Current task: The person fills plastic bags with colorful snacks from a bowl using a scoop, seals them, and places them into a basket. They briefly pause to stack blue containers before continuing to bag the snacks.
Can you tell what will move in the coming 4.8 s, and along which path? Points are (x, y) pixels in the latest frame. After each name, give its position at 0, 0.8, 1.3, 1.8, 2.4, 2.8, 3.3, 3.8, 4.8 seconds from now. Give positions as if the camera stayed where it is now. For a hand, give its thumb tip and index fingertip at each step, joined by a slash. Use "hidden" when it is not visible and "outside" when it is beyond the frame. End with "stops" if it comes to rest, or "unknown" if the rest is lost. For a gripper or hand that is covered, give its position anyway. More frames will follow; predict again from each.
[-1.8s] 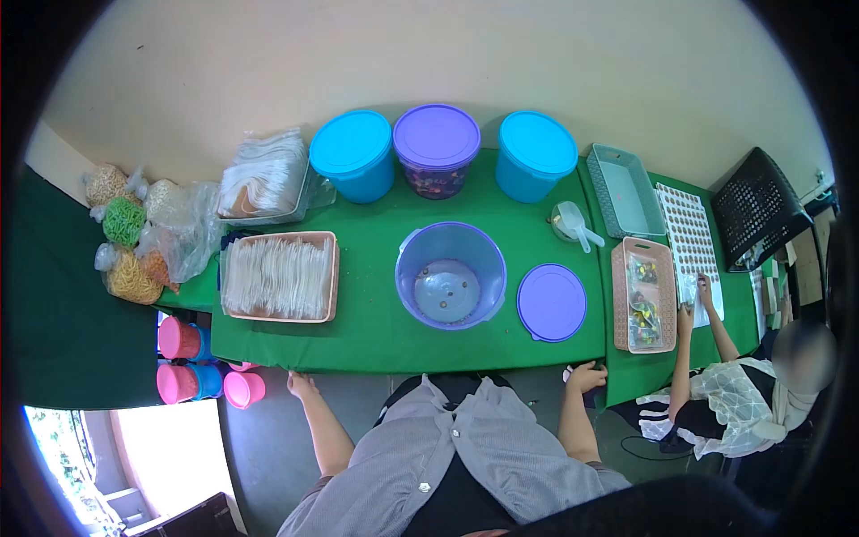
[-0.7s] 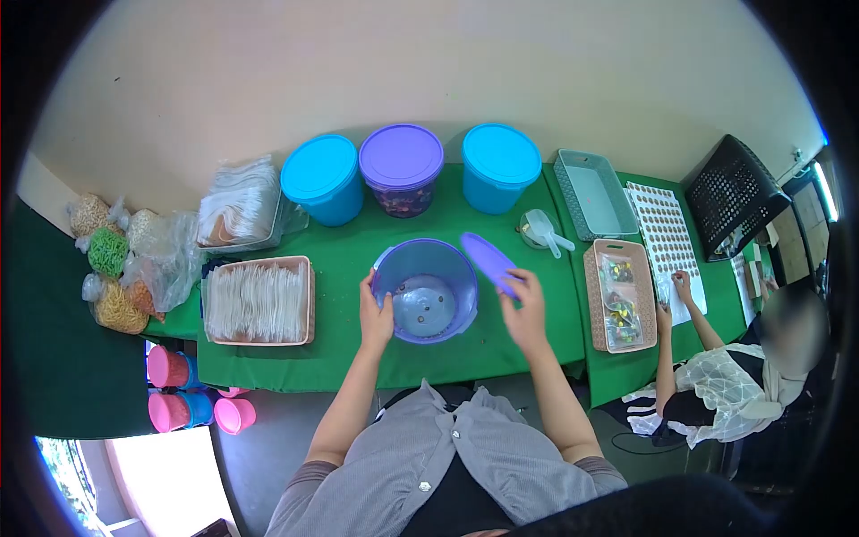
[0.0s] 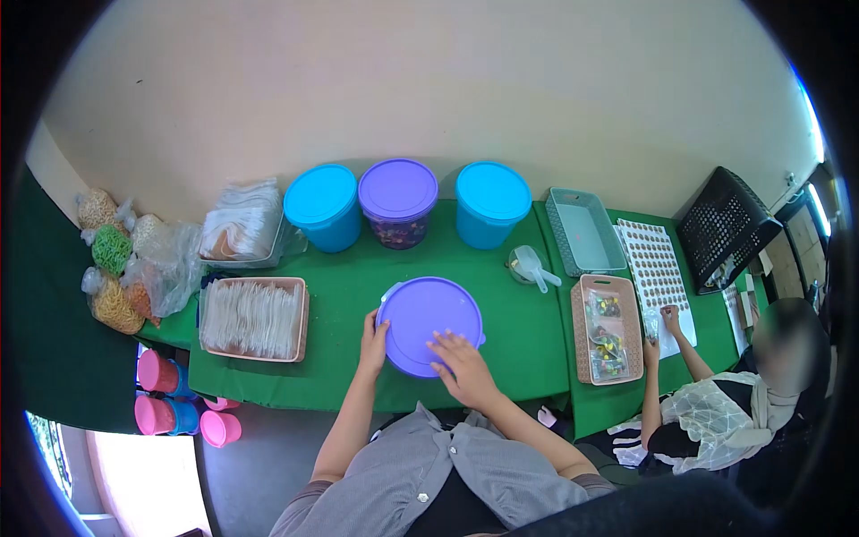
empty purple bucket: (429, 334) (426, 333) (429, 326) (425, 332) (390, 330) (395, 323) (395, 324) (392, 324) (405, 234)
round purple lid: (431, 326) (427, 326) (429, 325) (420, 329) (380, 324) (381, 315) (380, 314) (378, 312) (401, 204)
purple bucket of colorful snacks: (399, 223) (399, 223) (399, 223) (399, 223) (399, 223) (399, 223) (399, 223) (401, 217) (483, 313)
round purple lid: (399, 189) (399, 189) (399, 189) (399, 189) (399, 189) (399, 189) (399, 189) (394, 187) (484, 299)
blue lidded container: (491, 203) (491, 203) (491, 203) (492, 202) (465, 189) (344, 139) (307, 164) (319, 164) (319, 164)
left hand: (386, 319)/(381, 309) (386, 323)/(379, 315) (384, 326)/(378, 330) (375, 335)/(375, 345) (343, 341)/(344, 352) (345, 329)/(345, 340) (345, 330)/(343, 342) (344, 327)/(343, 338) (379, 233)/(381, 241)
right hand: (434, 369)/(430, 347) (421, 312)/(420, 295) (429, 289)/(431, 290) (511, 217)/(502, 229) (478, 161)/(477, 171) (366, 141)/(369, 149) (330, 157)/(332, 166) (418, 195)/(439, 181) (521, 314)/(530, 306)

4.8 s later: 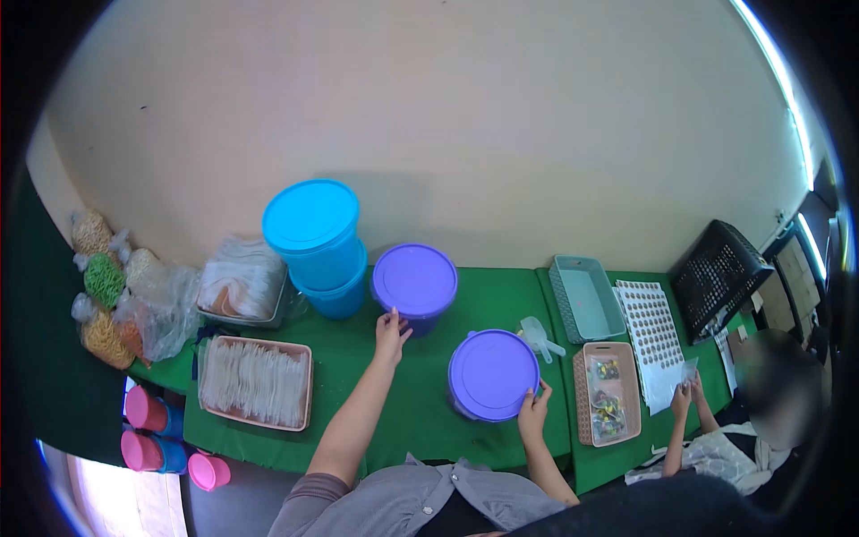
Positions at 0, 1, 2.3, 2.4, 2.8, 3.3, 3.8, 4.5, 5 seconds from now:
round purple lid: (415, 279) (428, 268) stops
purple bucket of colorful snacks: (490, 384) (488, 384) (434, 406) (435, 405) (438, 399) (438, 396) (439, 397) (437, 404) (450, 401)
round purple lid: (494, 375) (492, 372) (436, 402) (438, 401) (527, 384) (518, 405) (510, 408) stops
left hand: (391, 308)/(392, 315) (346, 283)/(332, 290) (380, 385)/(394, 374) (375, 384)/(394, 374) (395, 385)/(397, 376) (397, 381)/(398, 375) (395, 383)/(400, 371) (390, 393)/(403, 381) (407, 395)/(408, 384)
right hand: (531, 390)/(539, 381) (533, 386)/(538, 378) (417, 360)/(421, 357) (423, 357)/(428, 354) (567, 350)/(570, 354) (511, 422)/(518, 429) (501, 391)/(491, 382) (485, 402)/(476, 389) (499, 392)/(483, 387)

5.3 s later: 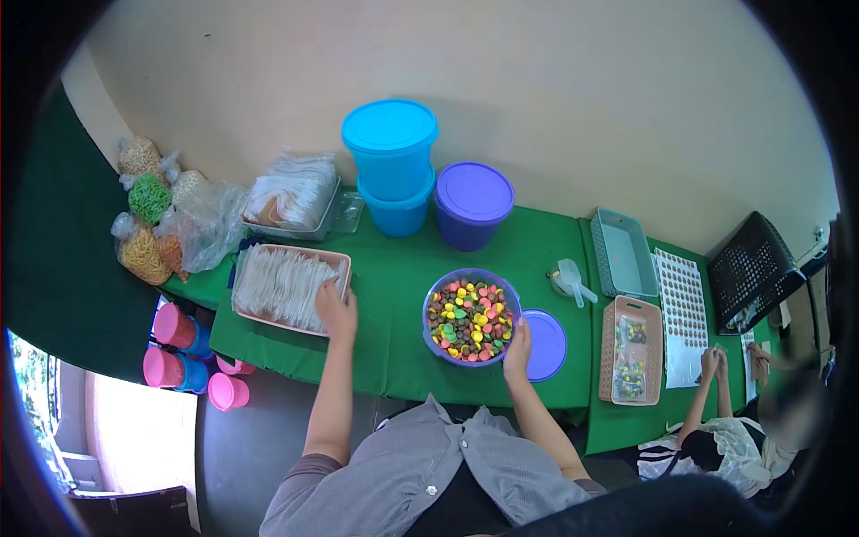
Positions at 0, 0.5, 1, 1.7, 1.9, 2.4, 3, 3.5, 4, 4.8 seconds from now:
clear plastic zip bag: hidden (319, 269) (431, 319) (415, 338) (386, 323) (404, 311) (426, 300) (370, 288) (376, 304) (391, 304)
translucent plastic scoop: (570, 279) (570, 279) (570, 279) (570, 279) (570, 279) (570, 279) (570, 279) (570, 279) (571, 275) (556, 259)
left hand: (349, 291)/(336, 277) (308, 289)/(305, 284) (431, 326)/(430, 308) (418, 351)/(422, 326) (420, 360)/(431, 322) (439, 323)/(418, 298) (417, 291)/(405, 271) (362, 267)/(346, 259) (377, 283)/(362, 273) (398, 286)/(382, 274)
right hand: (520, 323)/(519, 316) (541, 322)/(557, 309) (461, 342)/(454, 342) (429, 354)/(441, 328) (414, 357)/(424, 348) (432, 348)/(451, 285) (448, 331)/(457, 299) (570, 297)/(580, 295) (571, 291)/(581, 287) (587, 259)/(584, 255)

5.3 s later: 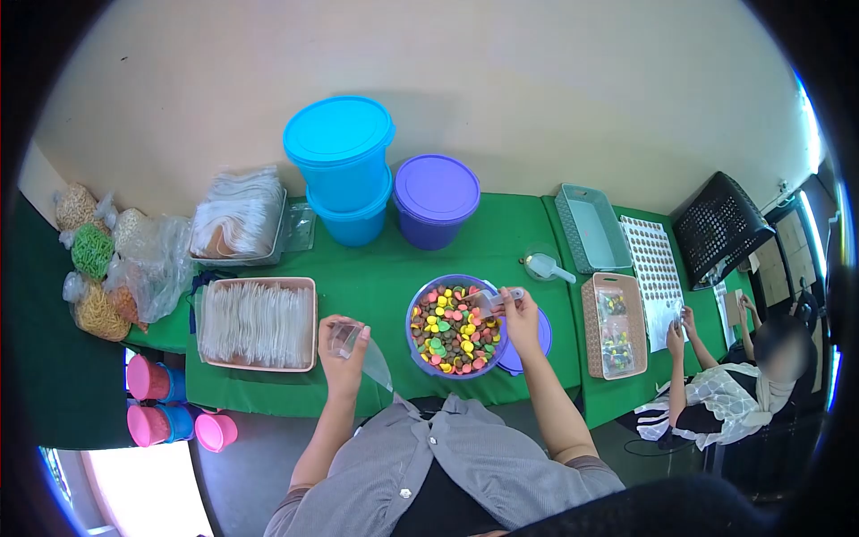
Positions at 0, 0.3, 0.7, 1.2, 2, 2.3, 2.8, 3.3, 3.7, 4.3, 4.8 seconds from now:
clear plastic zip bag: (364, 352) (366, 355) hidden hidden (368, 357) (404, 338) (438, 314) (444, 310) (440, 315) (439, 319) (416, 305)
translucent plastic scoop: (494, 301) (484, 304) (482, 309) (474, 312) (466, 315) (487, 309) (511, 303) (504, 296) (505, 300) (509, 300) (513, 306)
right hand: (504, 291)/(501, 294) (501, 296)/(498, 297) (498, 298)/(496, 298) (485, 299)/(481, 302) (491, 299)/(484, 304) (522, 296)/(514, 298) (546, 288)/(539, 289) (533, 280)/(529, 282) (534, 278)/(529, 286) (543, 274)/(541, 287) (561, 284)/(547, 295)

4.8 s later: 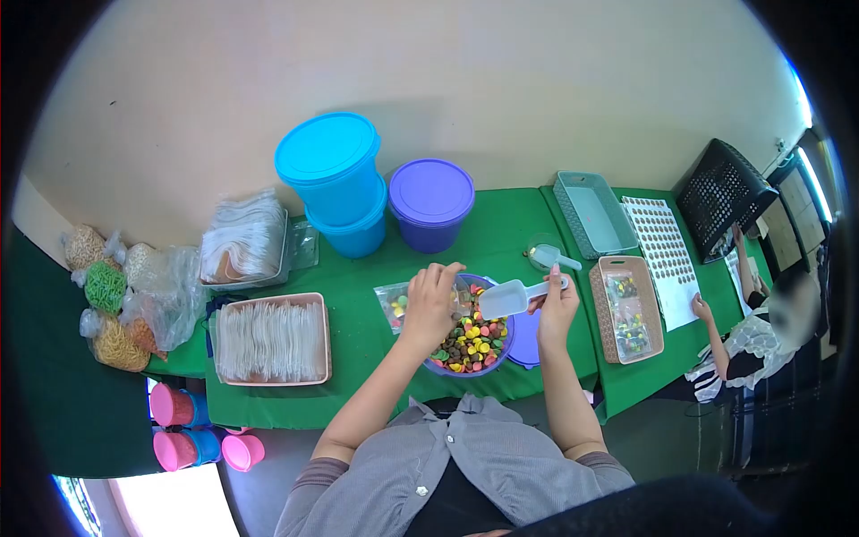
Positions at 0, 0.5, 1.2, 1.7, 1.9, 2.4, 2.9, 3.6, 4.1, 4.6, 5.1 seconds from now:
clear plastic zip bag: (413, 303) (429, 303) (471, 325) (477, 332) (478, 341) (621, 308) stops
translucent plastic scoop: (514, 297) (509, 303) (488, 308) (475, 311) stops
clear plastic zip bag: hidden hidden hidden hidden hidden hidden (295, 319) (277, 302) (432, 344) (431, 337) (409, 335)
left hand: (457, 308)/(456, 272) (467, 313)/(470, 268) (465, 317)/(463, 301) (459, 331)/(461, 328) (445, 329)/(456, 325) (313, 350)/(301, 341) (291, 342)/(290, 341) (275, 326)/(271, 333) (429, 347)/(408, 300) (430, 346)/(428, 341) (425, 349)/(425, 342)
right hand: (558, 269)/(547, 282) (549, 280)/(540, 291) (484, 321)/(480, 303) (484, 336)/(480, 331) (492, 337)/(483, 337) (633, 309)/(642, 305) (574, 278)/(584, 267) (546, 274)/(547, 263) (449, 335)/(446, 331) (450, 345)/(448, 324) (454, 344)/(448, 329)

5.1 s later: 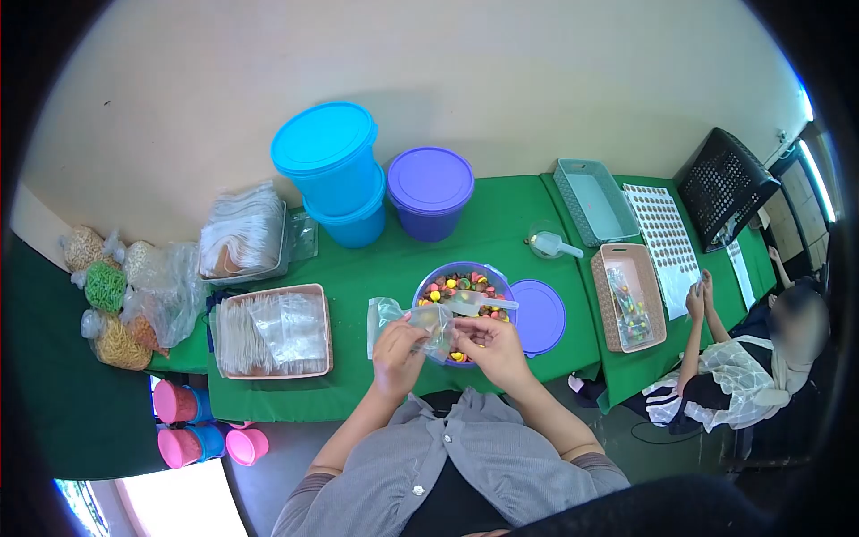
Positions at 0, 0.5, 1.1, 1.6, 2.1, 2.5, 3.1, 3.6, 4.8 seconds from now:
clear plastic zip bag: (409, 329) (406, 331) (401, 325) (429, 341) (418, 337) (415, 336) (421, 335) (426, 334) (409, 366)
left hand: (426, 342)/(426, 336) (427, 348)/(431, 342) (435, 337)/(431, 317) (446, 348)/(423, 309) (438, 342)/(437, 309) (434, 338)/(429, 310) (438, 336)/(426, 302) (440, 340)/(422, 316) (427, 377)/(388, 348)
right hand: (455, 337)/(449, 322) (452, 337)/(450, 325) (452, 329)/(449, 330) (448, 337)/(458, 341) (441, 355)/(445, 345) (441, 349)/(444, 337) (444, 342)/(448, 335) (435, 360)/(434, 350) (434, 329)/(421, 331)

